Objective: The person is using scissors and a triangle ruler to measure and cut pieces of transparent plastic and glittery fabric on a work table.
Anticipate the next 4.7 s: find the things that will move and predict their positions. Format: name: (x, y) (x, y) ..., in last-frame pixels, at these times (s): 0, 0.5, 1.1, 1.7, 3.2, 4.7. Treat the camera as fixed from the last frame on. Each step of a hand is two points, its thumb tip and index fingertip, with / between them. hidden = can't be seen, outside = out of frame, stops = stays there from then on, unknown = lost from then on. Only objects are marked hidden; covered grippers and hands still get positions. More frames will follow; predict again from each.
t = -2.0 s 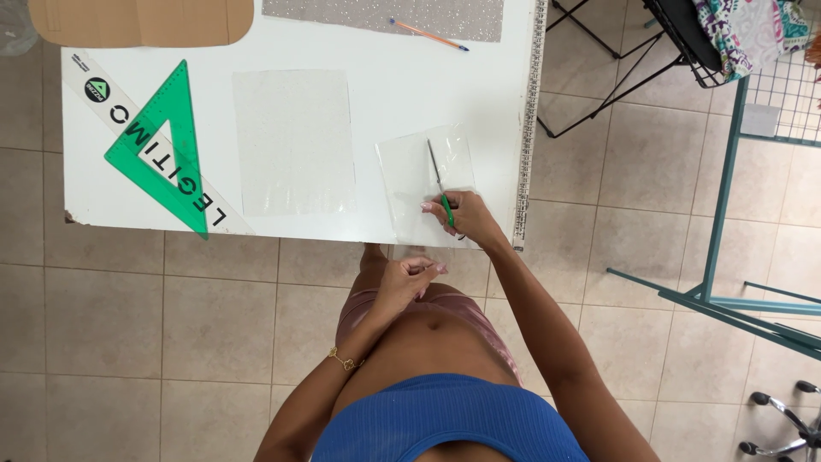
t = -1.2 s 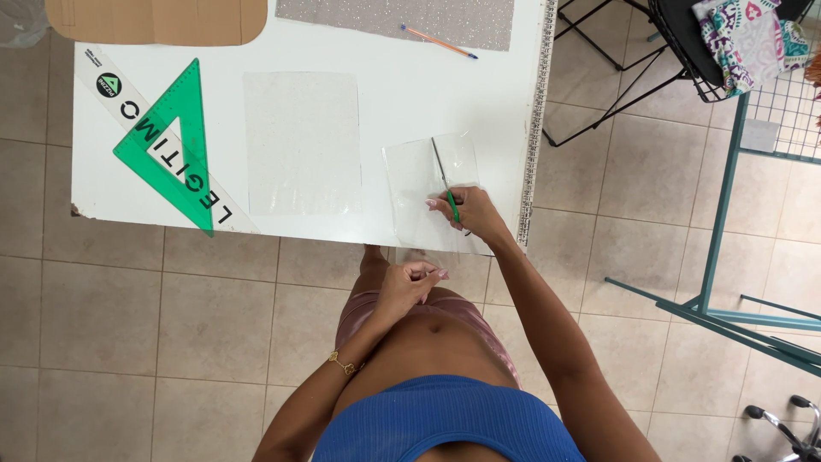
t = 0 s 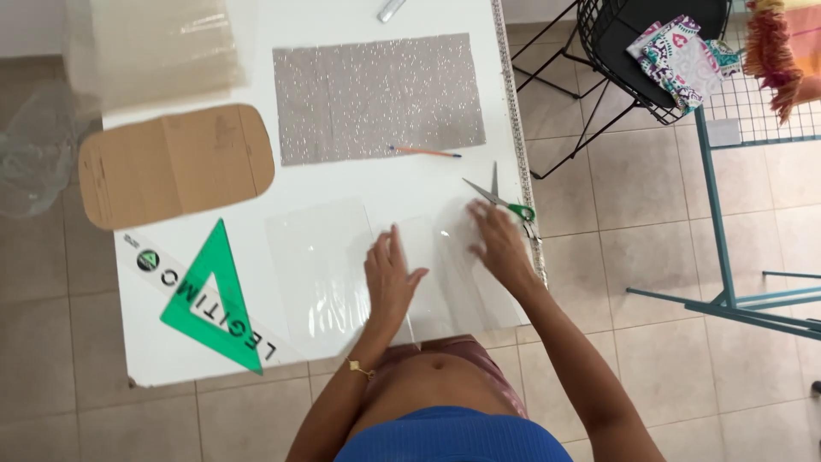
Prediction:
green-handled scissors: (502, 204) (502, 204) (502, 204) (502, 204) (466, 215) (447, 235)
large transparent plastic sheet: (321, 269) (321, 269) (321, 269) (321, 269) (331, 270) (387, 228)
transparent plastic strip: (419, 275) (421, 262) (425, 267) (412, 224) (416, 103) (416, 103)
transparent plastic strip: (481, 272) (483, 243) (462, 91) (461, 101) stops
left hand: (424, 268)/(394, 225) (408, 251)/(401, 211) (413, 252)/(415, 242) (414, 193)/(415, 192) (328, 270)/(275, 268) (373, 238)/(370, 209)
right hand: (471, 248)/(468, 206) (479, 193)/(474, 186) (461, 34)/(453, 34) (491, 102)/(490, 82) (476, 256)/(477, 233) (471, 220)/(470, 197)

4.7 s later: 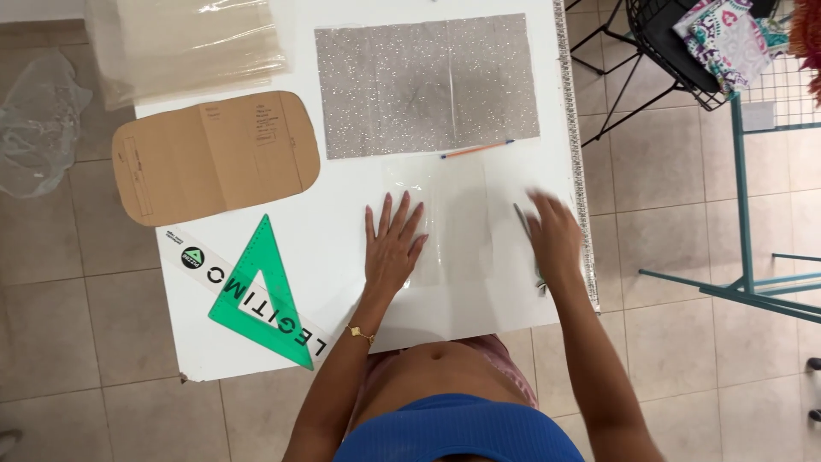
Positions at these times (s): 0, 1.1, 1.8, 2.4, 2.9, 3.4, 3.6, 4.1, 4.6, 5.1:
green triangle ruler: (260, 300) (261, 294) (296, 316) (430, 227) (429, 227) (433, 226) (437, 228) (479, 254) (490, 247) (489, 203)
left hand: (427, 234)/(424, 204) (295, 287)/(262, 260) (291, 371)/(332, 340) (447, 272)/(467, 262) (453, 239)/(457, 210) (456, 240)/(451, 208) (435, 227)/(426, 196) (448, 219)/(435, 184) (439, 209)/(436, 178) (440, 210)/(443, 182)
right hand: (529, 218)/(529, 194) (496, 197)/(494, 176) (419, 246)/(417, 211) (464, 252)/(472, 219) (472, 248)/(474, 219) (508, 245)/(503, 220) (464, 270)/(461, 243) (484, 299)/(478, 272) (464, 289)/(470, 255) (458, 211)/(470, 182)

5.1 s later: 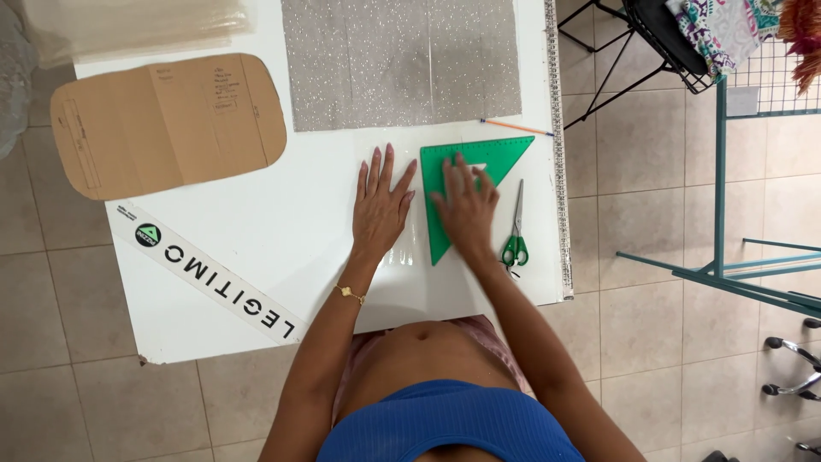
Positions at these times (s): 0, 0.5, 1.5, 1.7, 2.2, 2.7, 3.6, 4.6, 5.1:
green triangle ruler: (464, 184) (460, 185) (476, 166) (475, 170) (474, 168) (474, 168) (467, 168) stops
orange pen with blue ends: (517, 127) (513, 120) (519, 158) (518, 160) (516, 160) (510, 163) (507, 160) (518, 158) (524, 145)
right hand: (432, 191)/(445, 161) (533, 124)/(531, 121) (492, 166)/(490, 142) (490, 172)/(488, 149) (487, 172)/(489, 148) (487, 173)/(489, 148) (481, 175)/(486, 147) (481, 176)/(488, 147) (524, 130)/(497, 119)

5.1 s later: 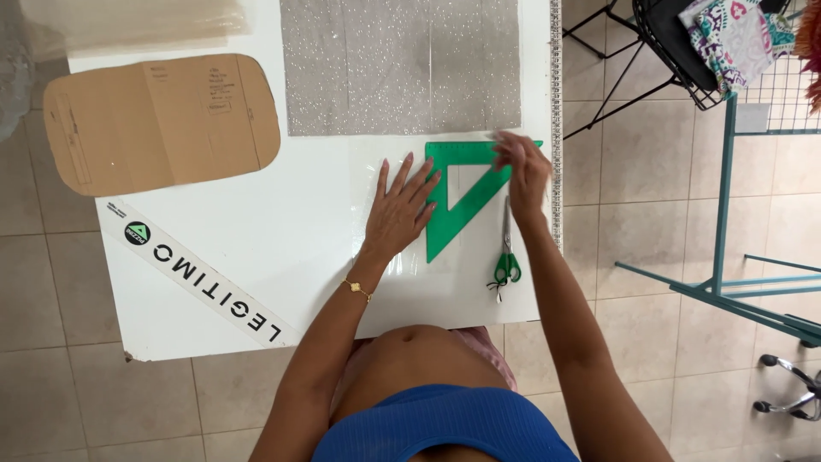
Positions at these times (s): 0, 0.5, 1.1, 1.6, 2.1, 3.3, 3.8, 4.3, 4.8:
green triangle ruler: (464, 184) (465, 183) (465, 183) (462, 188) (390, 217) (405, 272) stops
orange pen with blue ends: (516, 173) (474, 122) (469, 127) (508, 172) (418, 232) (441, 287) (443, 287) (390, 214) (386, 217)
large transparent plastic sheet: (405, 209) (405, 209) (405, 209) (403, 211) (331, 249) stops
left hand: (437, 201)/(444, 171) (438, 202)/(445, 174) (438, 202)/(444, 172) (436, 207)/(442, 177) (367, 243)/(356, 207) (382, 294)/(377, 270) stops
right hand: (523, 147)/(497, 133) (447, 116)/(440, 136) (445, 120)/(439, 136) (498, 143)/(484, 132) (391, 237)/(405, 195) (409, 297)/(423, 256) (413, 291)/(429, 252) (366, 221)/(364, 232) (364, 223)/(365, 236)

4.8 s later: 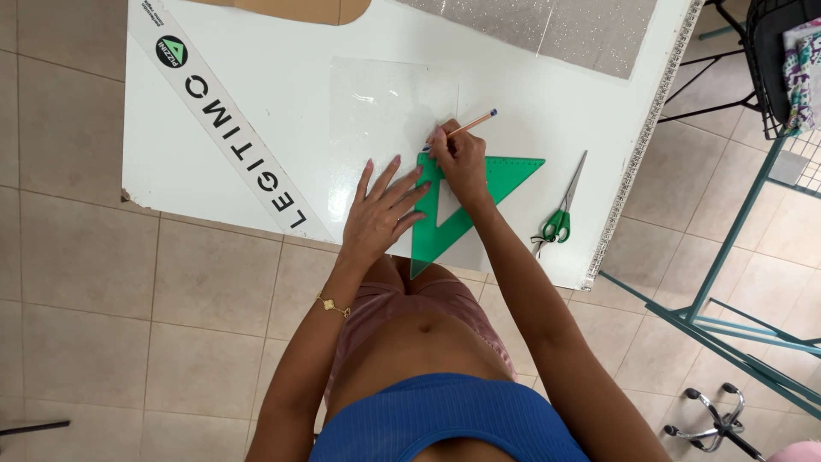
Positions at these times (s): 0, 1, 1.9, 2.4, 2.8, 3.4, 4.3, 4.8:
green triangle ruler: (457, 199) (458, 197) (458, 197) (458, 197) (455, 202) (452, 255) stops
orange pen with blue ends: (460, 130) (507, 345) (498, 330) (586, 354) (477, 200) (475, 260) (508, 263) (458, 203)
left hand: (428, 212)/(432, 184) (368, 329)/(393, 320) (371, 315)/(375, 315) (294, 388)/(280, 342) (412, 191)/(425, 162) (416, 210)/(428, 183) (424, 270)/(430, 242) (425, 270)/(428, 242)
right hand: (435, 128)/(429, 144) (501, 345)/(479, 330) (485, 344)/(491, 337) (598, 383)/(562, 345) (449, 201)/(463, 170) (447, 260)/(458, 230) (498, 238)/(500, 209) (423, 197)/(428, 211)

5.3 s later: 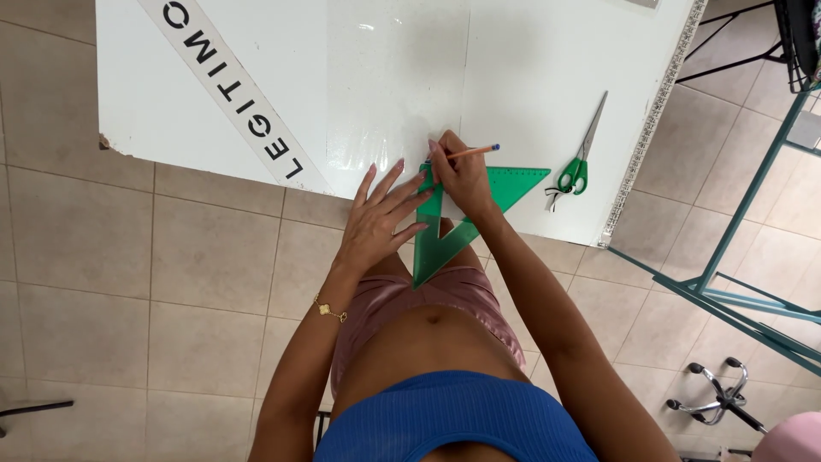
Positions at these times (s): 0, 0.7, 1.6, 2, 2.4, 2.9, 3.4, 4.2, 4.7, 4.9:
green triangle ruler: (459, 208) (462, 204) (387, 97) (389, 98) (386, 96) (387, 96) (389, 97) (388, 95) (389, 96) hidden
orange pen with blue ends: (463, 153) (577, 161) (466, 163) outside (478, 3) (470, 5) (468, 5) (466, 15) (457, 146) (456, 178)
left hand: (430, 222)/(434, 192) (441, 234)/(473, 240) (413, 122)/(417, 79) (412, 118)/(416, 76) stops
right hand: (430, 144)/(434, 163) (568, 121)/(549, 99) (461, 140)/(452, 118) outside outside outside/(447, 1) outside outside/(445, 8) (432, 127)/(433, 137) (430, 159)/(434, 169)

